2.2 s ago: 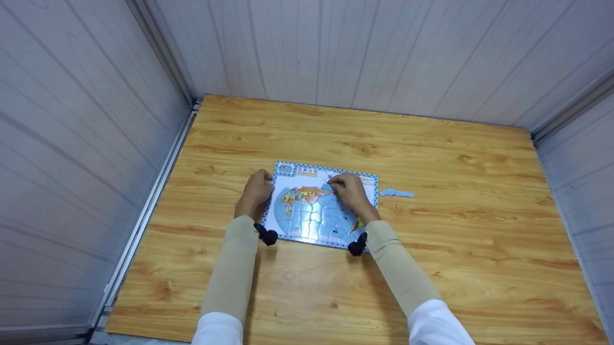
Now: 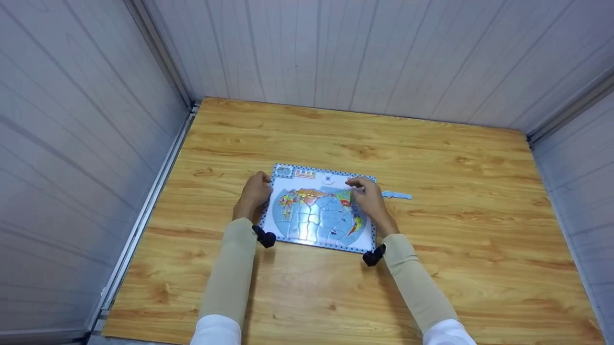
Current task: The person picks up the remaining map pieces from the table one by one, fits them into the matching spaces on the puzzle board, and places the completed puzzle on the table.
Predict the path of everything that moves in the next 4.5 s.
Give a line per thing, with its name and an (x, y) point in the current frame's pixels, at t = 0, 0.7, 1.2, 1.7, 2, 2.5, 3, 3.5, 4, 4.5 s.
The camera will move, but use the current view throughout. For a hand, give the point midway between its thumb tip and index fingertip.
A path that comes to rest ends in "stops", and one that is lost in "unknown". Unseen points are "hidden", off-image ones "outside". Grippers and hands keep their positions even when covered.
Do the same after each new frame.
right hand: (347, 184) (356, 181) (359, 181) (367, 181) (374, 181) (385, 183) (394, 185) (398, 188) (399, 191) (403, 194)

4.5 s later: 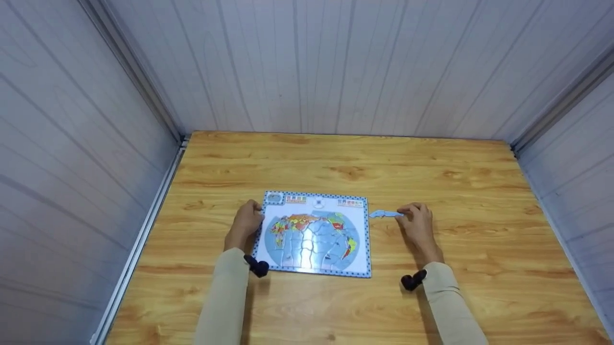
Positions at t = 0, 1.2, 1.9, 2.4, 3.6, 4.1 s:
light blue map puzzle piece: (394, 214) (391, 213) (381, 207) (368, 203) (344, 201) (331, 201)
right hand: (395, 213) (393, 211) (384, 206) (371, 201) (347, 197) (334, 199)

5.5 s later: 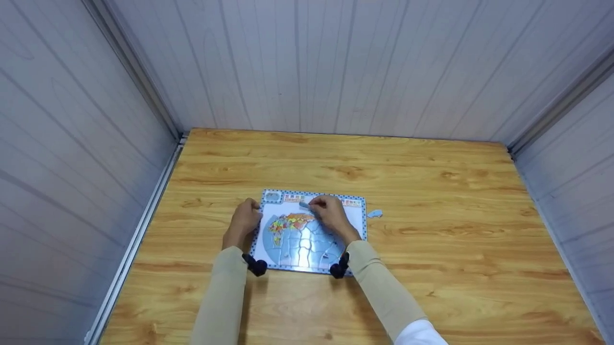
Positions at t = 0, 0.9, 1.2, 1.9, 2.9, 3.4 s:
right hand: (307, 204) (302, 204) (301, 204) (303, 206) (314, 202) (324, 201)

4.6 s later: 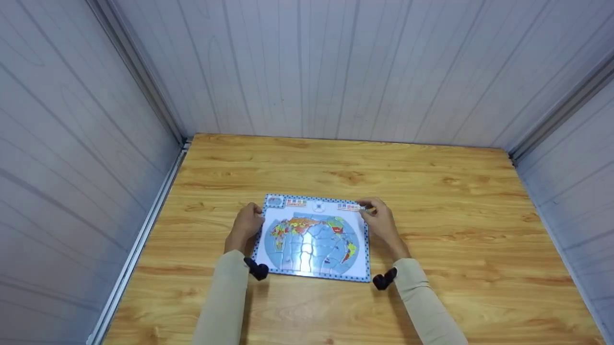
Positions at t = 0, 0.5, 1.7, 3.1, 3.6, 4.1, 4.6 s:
curved light blue puzzle piece: hidden hidden (377, 218) (377, 218) (374, 214) (362, 209) (351, 206)
right hand: (356, 204) (365, 204) (376, 214) (379, 215) (377, 209) (366, 204) (355, 201)

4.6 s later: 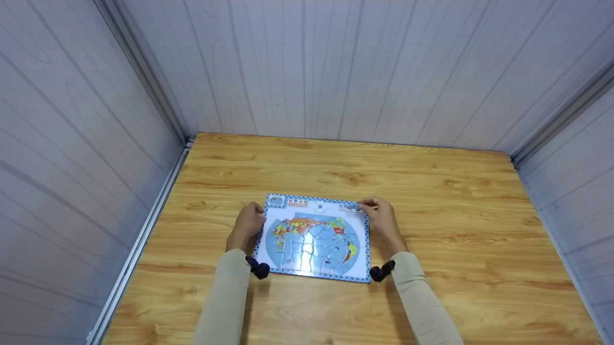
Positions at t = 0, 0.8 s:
curved light blue puzzle piece: (352, 207) (331, 207)
right hand: (357, 202) (335, 202)

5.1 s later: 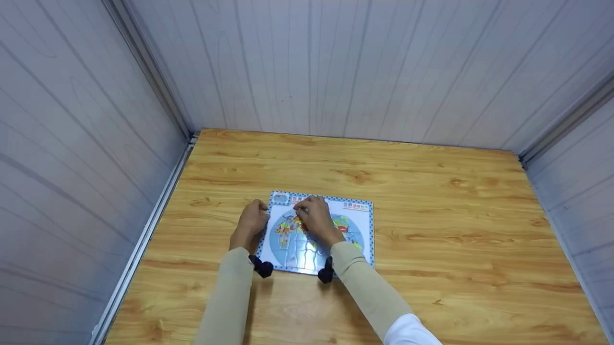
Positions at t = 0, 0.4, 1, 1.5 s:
right hand: (292, 208) (292, 209) (292, 209) (304, 200)

